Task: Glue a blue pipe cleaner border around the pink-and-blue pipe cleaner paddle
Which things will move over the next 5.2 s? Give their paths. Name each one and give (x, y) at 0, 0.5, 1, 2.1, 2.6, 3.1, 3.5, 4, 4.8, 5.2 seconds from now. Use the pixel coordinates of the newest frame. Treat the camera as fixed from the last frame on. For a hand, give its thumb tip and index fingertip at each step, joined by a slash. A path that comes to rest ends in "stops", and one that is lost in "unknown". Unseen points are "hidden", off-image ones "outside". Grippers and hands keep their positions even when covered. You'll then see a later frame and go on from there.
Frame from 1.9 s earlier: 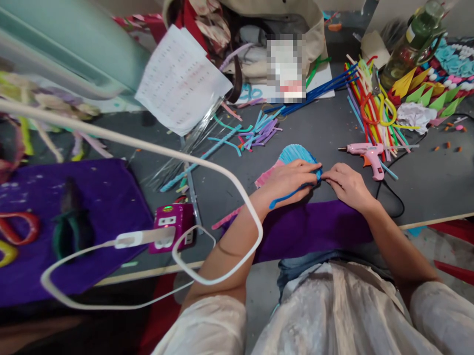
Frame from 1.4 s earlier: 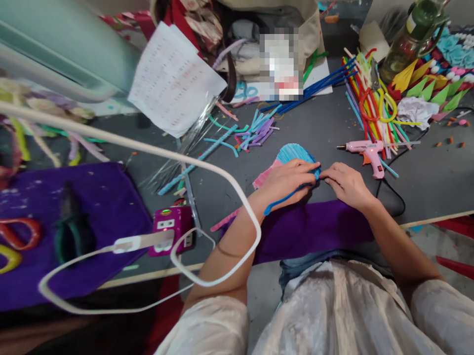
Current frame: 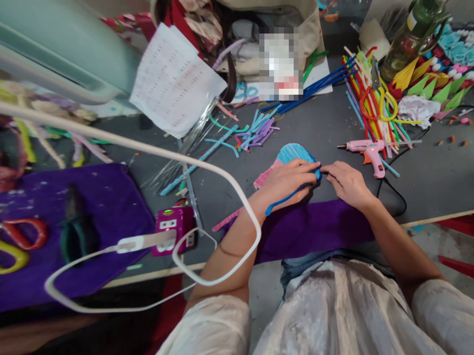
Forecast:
right hand: (330, 176)/(319, 174) (329, 176)/(319, 176) (329, 177)/(320, 178) (330, 177)/(319, 178) (330, 177)/(319, 178) (329, 176)/(318, 170) (329, 176)/(318, 170) (329, 175)/(318, 171) (327, 169)/(316, 167) (326, 167)/(316, 166)

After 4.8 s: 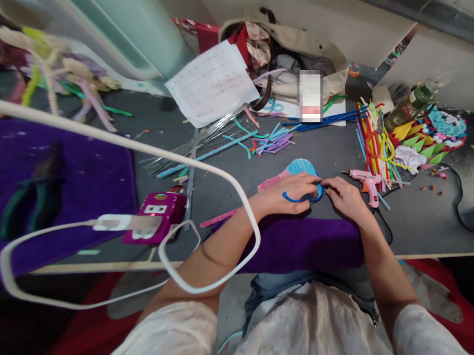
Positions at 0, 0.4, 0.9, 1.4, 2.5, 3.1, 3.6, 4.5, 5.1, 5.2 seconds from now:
dark blue pipe cleaner: (313, 199) (314, 198) (314, 198) (315, 199) (315, 199) (316, 198) (316, 203) (318, 194) (314, 187) (313, 187)
left hand: (305, 203)/(312, 202) (305, 202)/(310, 202) (306, 203)/(310, 202) (306, 203)/(310, 202) (305, 203)/(310, 202) (305, 203)/(311, 202) (303, 200)/(315, 199) (310, 185)/(316, 182) (315, 196)/(310, 190) (313, 193)/(311, 188)
right hand: (329, 190)/(319, 187) (329, 188)/(320, 186) (328, 188)/(319, 185) (329, 188)/(320, 189) (331, 192)/(320, 195) (331, 194)/(319, 198) (322, 196)/(316, 198) (330, 189)/(323, 185) (325, 192)/(313, 186) (327, 190)/(316, 183)

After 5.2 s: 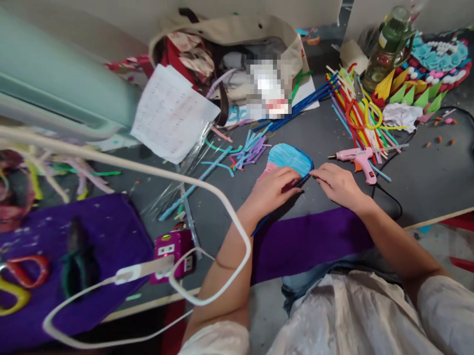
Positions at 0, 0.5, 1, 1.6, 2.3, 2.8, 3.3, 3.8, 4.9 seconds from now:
dark blue pipe cleaner: (303, 181) (306, 178) (306, 179) (306, 179) (307, 179) (308, 178) (308, 178) (309, 176) (308, 171)
pink hot glue gun: (359, 159) (359, 159) (359, 159) (359, 159) (359, 159) (360, 159) (371, 146) (352, 134) (332, 157)
left hand: (303, 189)/(302, 183) (294, 190)/(302, 183) (299, 187)/(299, 187) (301, 183)/(298, 187) (301, 184)/(298, 186) (301, 181)/(299, 186) (301, 184)/(301, 185) (301, 180)/(301, 185) (299, 178)/(297, 184)
right hand: (319, 180)/(305, 177) (319, 181)/(307, 174) (319, 181)/(307, 174) (320, 177)/(309, 168) (319, 176)/(309, 165) (366, 168)/(372, 163) (369, 163)/(374, 157) (348, 152)/(350, 144) (336, 166)/(335, 162)

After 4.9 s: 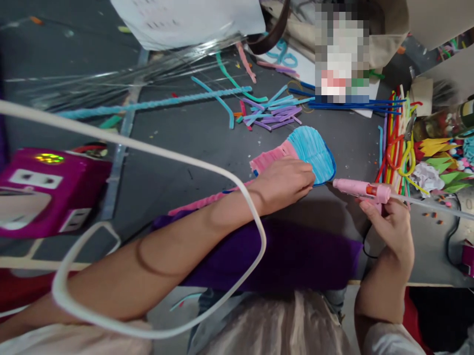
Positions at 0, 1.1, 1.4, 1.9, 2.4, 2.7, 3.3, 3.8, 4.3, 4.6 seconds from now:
pink hot glue gun: (366, 191) (367, 189) (369, 187) (371, 184) (372, 184) (372, 183) (372, 181) (371, 183) (370, 186) (369, 187)

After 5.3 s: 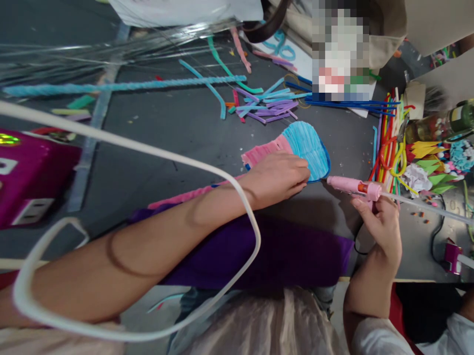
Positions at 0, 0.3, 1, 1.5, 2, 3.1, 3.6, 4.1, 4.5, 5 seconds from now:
pink hot glue gun: (358, 188) (356, 189) (358, 188) (372, 184) (381, 177) (379, 185) stops
right hand: (355, 200)/(356, 198) (352, 200)/(352, 196) (355, 200)/(356, 199) (365, 194)/(367, 200) (376, 179)/(384, 178) (332, 182)/(323, 175) (330, 183)/(323, 178) (327, 184)/(319, 182) (326, 186)/(317, 184) (331, 184)/(323, 177)

